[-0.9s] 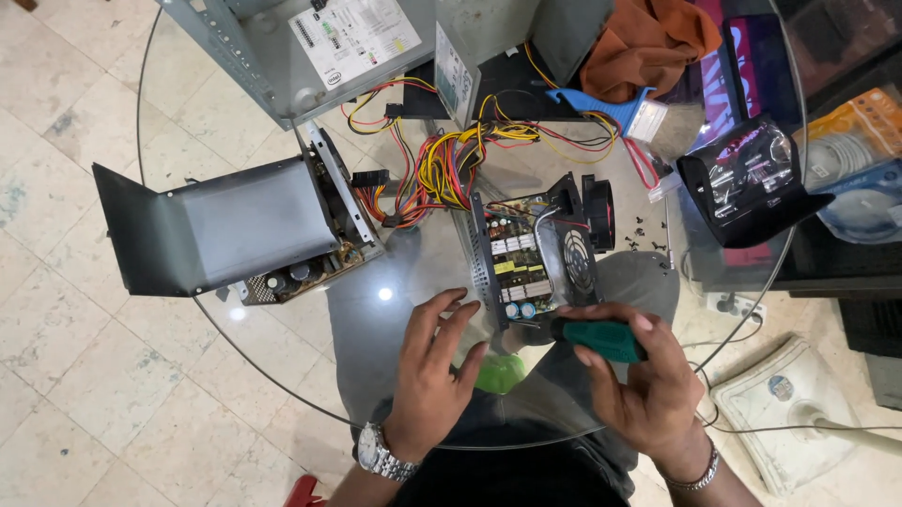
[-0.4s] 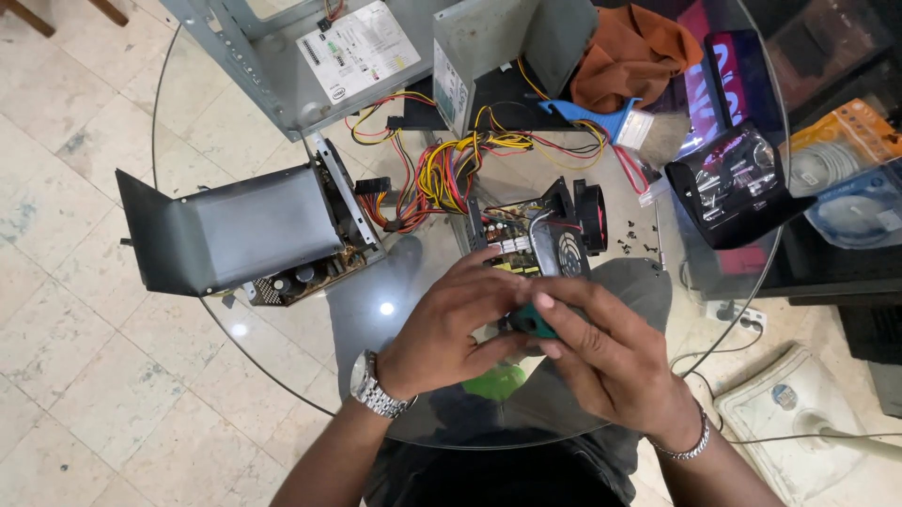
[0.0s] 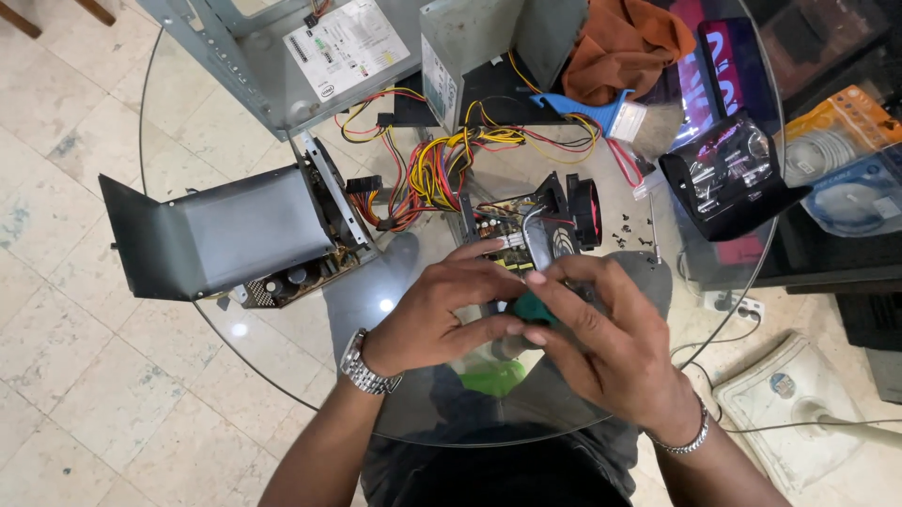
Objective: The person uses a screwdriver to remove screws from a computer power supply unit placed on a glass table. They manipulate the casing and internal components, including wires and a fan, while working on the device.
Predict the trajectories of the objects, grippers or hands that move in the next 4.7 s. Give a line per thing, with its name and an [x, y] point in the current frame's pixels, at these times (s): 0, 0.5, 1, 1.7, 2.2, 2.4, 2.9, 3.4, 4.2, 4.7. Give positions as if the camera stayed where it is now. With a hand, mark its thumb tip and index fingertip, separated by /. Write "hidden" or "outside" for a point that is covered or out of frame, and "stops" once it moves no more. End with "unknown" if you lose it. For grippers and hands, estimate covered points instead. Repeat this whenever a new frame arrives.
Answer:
green-handled screwdriver: [530, 310] [519, 319] [529, 323] [533, 321] [527, 325] [528, 320] [523, 305] [519, 320] stops
left hand: [522, 329]/[531, 298] [524, 332]/[529, 298] [520, 337]/[527, 300] [519, 343]/[525, 290] [524, 336]/[537, 298] [526, 332]/[529, 296] [525, 334]/[536, 282] [519, 334]/[535, 297] [519, 337]/[524, 300] [529, 351]/[541, 296]
right hand: [532, 330]/[534, 283] [527, 339]/[519, 284] [524, 350]/[507, 300] [518, 346]/[522, 293] [523, 355]/[508, 300] [511, 350]/[509, 291] [508, 332]/[522, 281] [527, 343]/[501, 297] [529, 350]/[512, 297] [539, 350]/[503, 314]

